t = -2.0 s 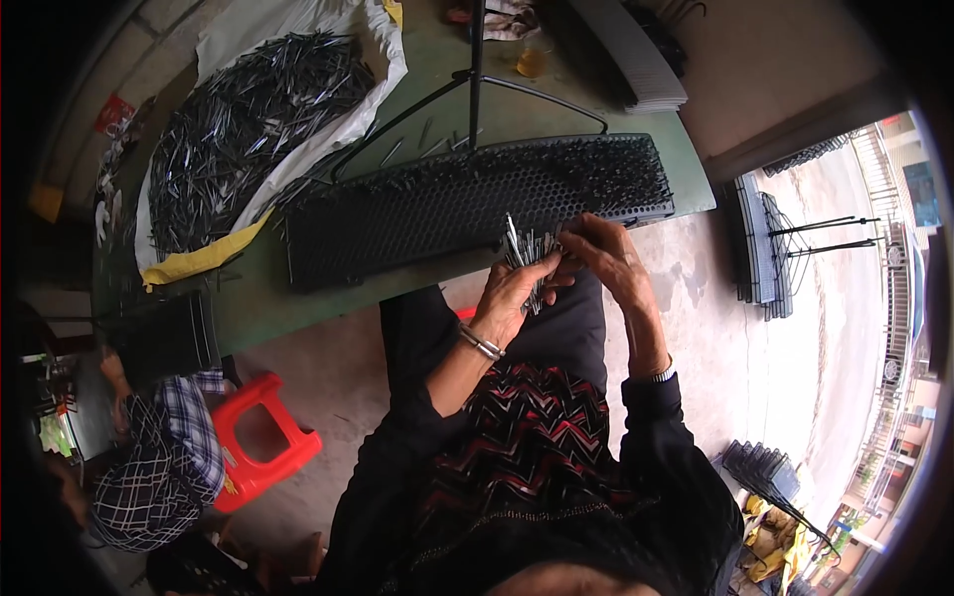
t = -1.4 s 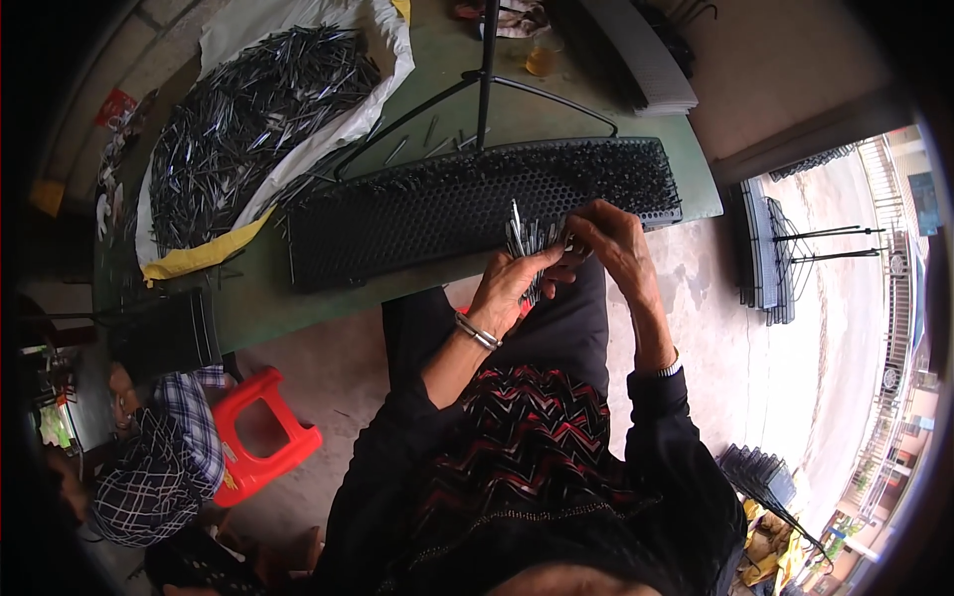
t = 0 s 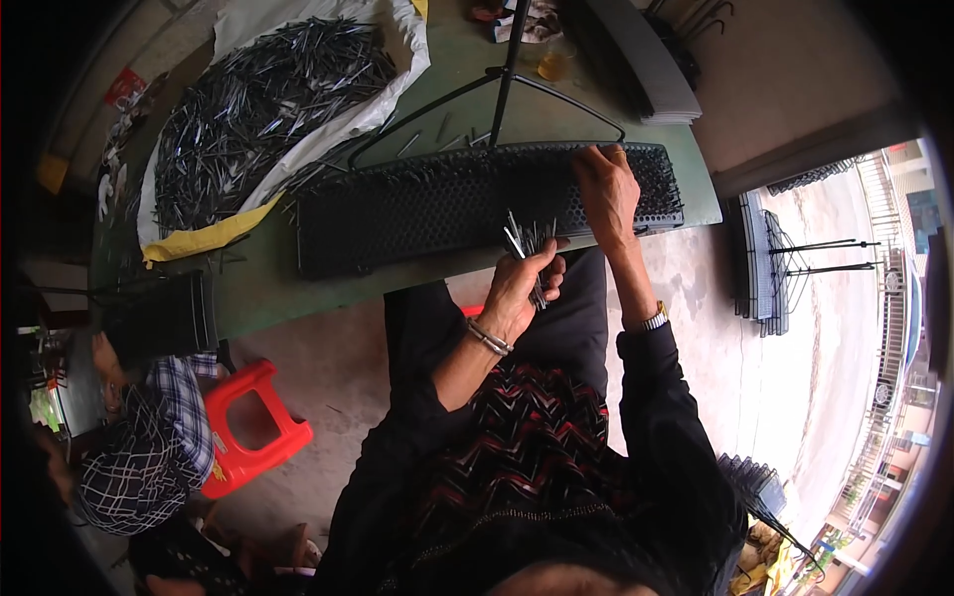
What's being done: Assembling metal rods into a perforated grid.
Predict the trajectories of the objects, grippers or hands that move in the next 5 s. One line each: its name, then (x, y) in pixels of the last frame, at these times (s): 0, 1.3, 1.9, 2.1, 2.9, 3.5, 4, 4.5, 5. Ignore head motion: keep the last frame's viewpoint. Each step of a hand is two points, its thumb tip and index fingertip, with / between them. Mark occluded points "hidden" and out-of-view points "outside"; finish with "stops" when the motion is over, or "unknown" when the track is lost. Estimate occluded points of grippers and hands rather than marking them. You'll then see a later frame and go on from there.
left hand: (552, 241)/(564, 248) (560, 258)/(567, 264) (559, 240)/(565, 246) (562, 244)/(567, 248) (559, 249)/(567, 254) (560, 253)/(567, 257) stops
right hand: (579, 161)/(584, 158) (564, 248)/(566, 254) (619, 192)/(616, 194) (612, 177)/(613, 178) (592, 177)/(594, 174) (590, 207)/(592, 195) (620, 179)/(626, 180) (600, 185)/(601, 178) (578, 240)/(576, 239)

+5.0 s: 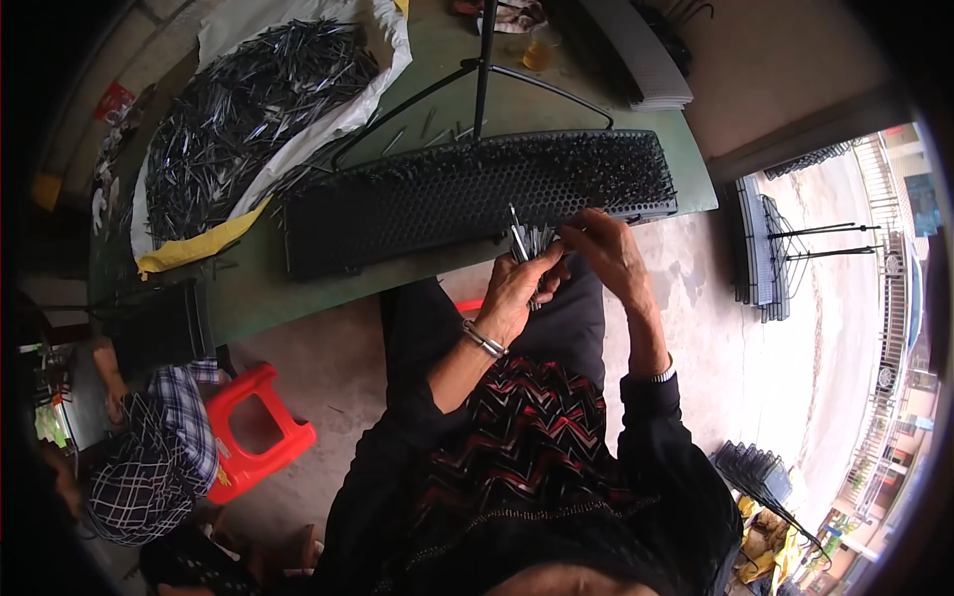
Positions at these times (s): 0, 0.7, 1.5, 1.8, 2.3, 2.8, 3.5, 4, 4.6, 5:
bundle of metal rods: (531, 247) (520, 245) (524, 241) (519, 241) (518, 248) (518, 251) (524, 253) (528, 254) (548, 259) (540, 252)
left hand: (557, 243)/(565, 250) (544, 239)/(553, 244) (553, 239)/(556, 251) (548, 235)/(553, 249) (547, 244)/(553, 253) (548, 248)/(555, 258) (554, 249)/(561, 261) (554, 249)/(568, 260) (576, 268)/(583, 277) (572, 256)/(580, 266)
right hand: (568, 231)/(566, 229) (599, 176)/(600, 168) (583, 210)/(583, 213) (611, 174)/(614, 175) (609, 171)/(614, 170) (608, 173)/(611, 172) (604, 170)/(603, 168) (591, 185)/(590, 176) (575, 254)/(573, 253) (619, 211)/(616, 214)

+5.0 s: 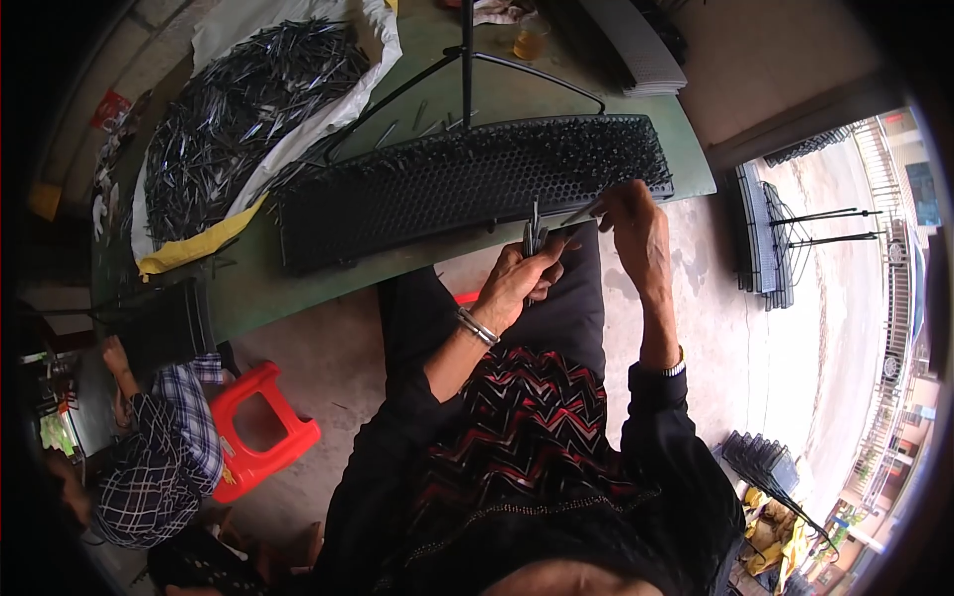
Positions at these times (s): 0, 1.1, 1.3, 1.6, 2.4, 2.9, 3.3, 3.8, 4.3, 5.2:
bundle of metal rods: (535, 238) (548, 245) (554, 252) (563, 266) (525, 226) (525, 240) (521, 237) (522, 237) (522, 239) (533, 240)
left hand: (567, 241)/(576, 252) (570, 246)/(584, 268) (572, 250)/(584, 277) (580, 268)/(586, 298) (552, 224)/(554, 238) (544, 221)/(559, 230) (537, 219)/(554, 230) (537, 224)/(546, 237) (553, 235)/(558, 243) (559, 237)/(569, 244)
right hand: (613, 195)/(610, 199) (598, 176)/(594, 168) (598, 179)/(598, 166) (572, 233)/(570, 233) (609, 173)/(611, 174) (602, 175)/(604, 175) (598, 175)/(599, 174) (589, 173)/(591, 163) (587, 180)/(589, 164) (604, 185)/(605, 180)

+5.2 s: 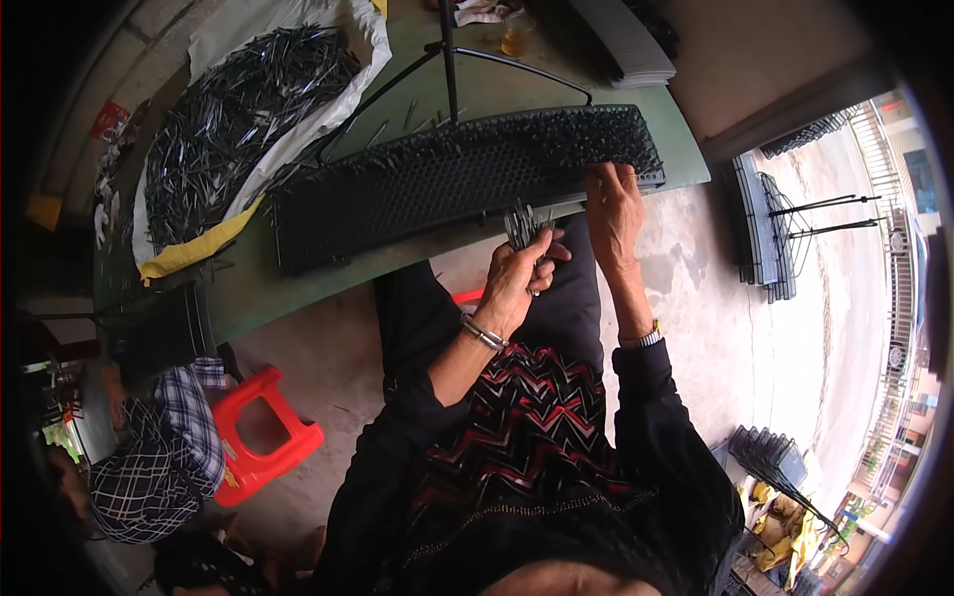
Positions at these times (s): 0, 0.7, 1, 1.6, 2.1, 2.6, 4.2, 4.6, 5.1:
bundle of metal rods: (523, 232) (522, 233) (525, 233) (518, 232) (520, 233) (514, 235) (513, 233) (496, 217) (502, 224)
left hand: (549, 228)/(560, 235) (552, 232)/(558, 244) (552, 234)/(562, 236) (547, 231)/(560, 236) (545, 235)/(557, 240) (544, 234)/(555, 238) (544, 231)/(551, 234) (520, 204)/(532, 213) (518, 214)/(531, 217)
right hand: (594, 175)/(594, 170) (599, 182)/(600, 183) (599, 166)/(599, 165) (596, 165)/(594, 163) (593, 163)/(590, 157) (586, 169)/(587, 164) (555, 214)/(552, 214) (574, 150)/(572, 149) (551, 132)/(552, 128)

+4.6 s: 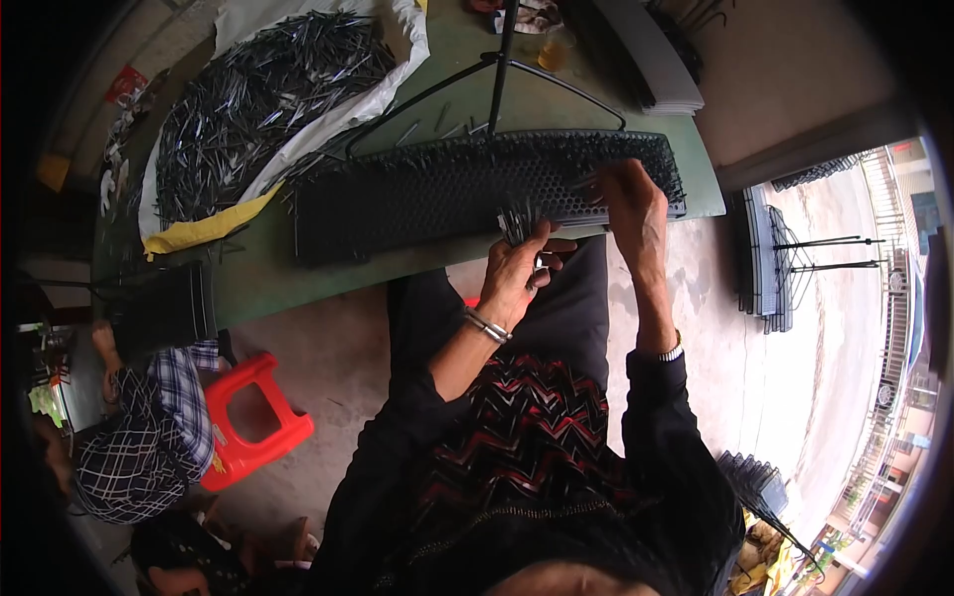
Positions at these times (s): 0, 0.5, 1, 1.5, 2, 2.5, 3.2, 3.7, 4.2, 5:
bundle of metal rods: (522, 231) (525, 238) (432, 243) (351, 248) (402, 231) (503, 242) (537, 240) (537, 229) (542, 222) (561, 225)
black perforated grid rack: (489, 188) (489, 188) (489, 188) (501, 185) (523, 177) (545, 180) stops
left hand: (547, 221)/(556, 231) (543, 230)/(553, 234) (453, 236)/(467, 238) (369, 236)/(381, 236) (419, 221)/(433, 227) (534, 240)/(544, 242) (568, 244)/(574, 256) (556, 227)/(561, 238) (564, 222)/(576, 232) (586, 226)/(597, 235)
right hand: (606, 175)/(603, 173) (583, 153)/(584, 149) (554, 211)/(548, 230) (546, 213)/(524, 224) (586, 200)/(570, 214) (572, 223)/(564, 233) (586, 230)/(583, 230) (661, 162)/(665, 160) (649, 155)/(651, 155) (636, 161)/(639, 148)

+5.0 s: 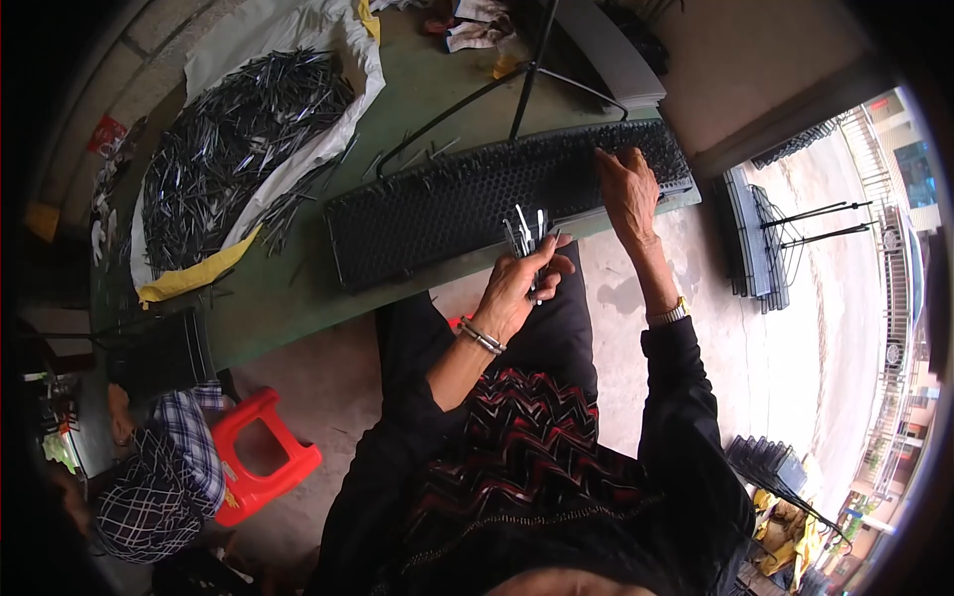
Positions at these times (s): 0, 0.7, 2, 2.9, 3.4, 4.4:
bundle of metal rods: (528, 238) (538, 251) (518, 242) (536, 252) (541, 256) (566, 257)
left hand: (552, 237)/(566, 244) (565, 253)/(580, 262) (537, 240)/(551, 250) (559, 252)/(574, 261) (565, 255)/(574, 268) (586, 259)/(592, 280)
right hand: (600, 163)/(601, 149) (579, 228)/(576, 237) (631, 167)/(626, 163) (614, 167)/(614, 162) (575, 236)/(571, 234) (624, 175)/(622, 170)

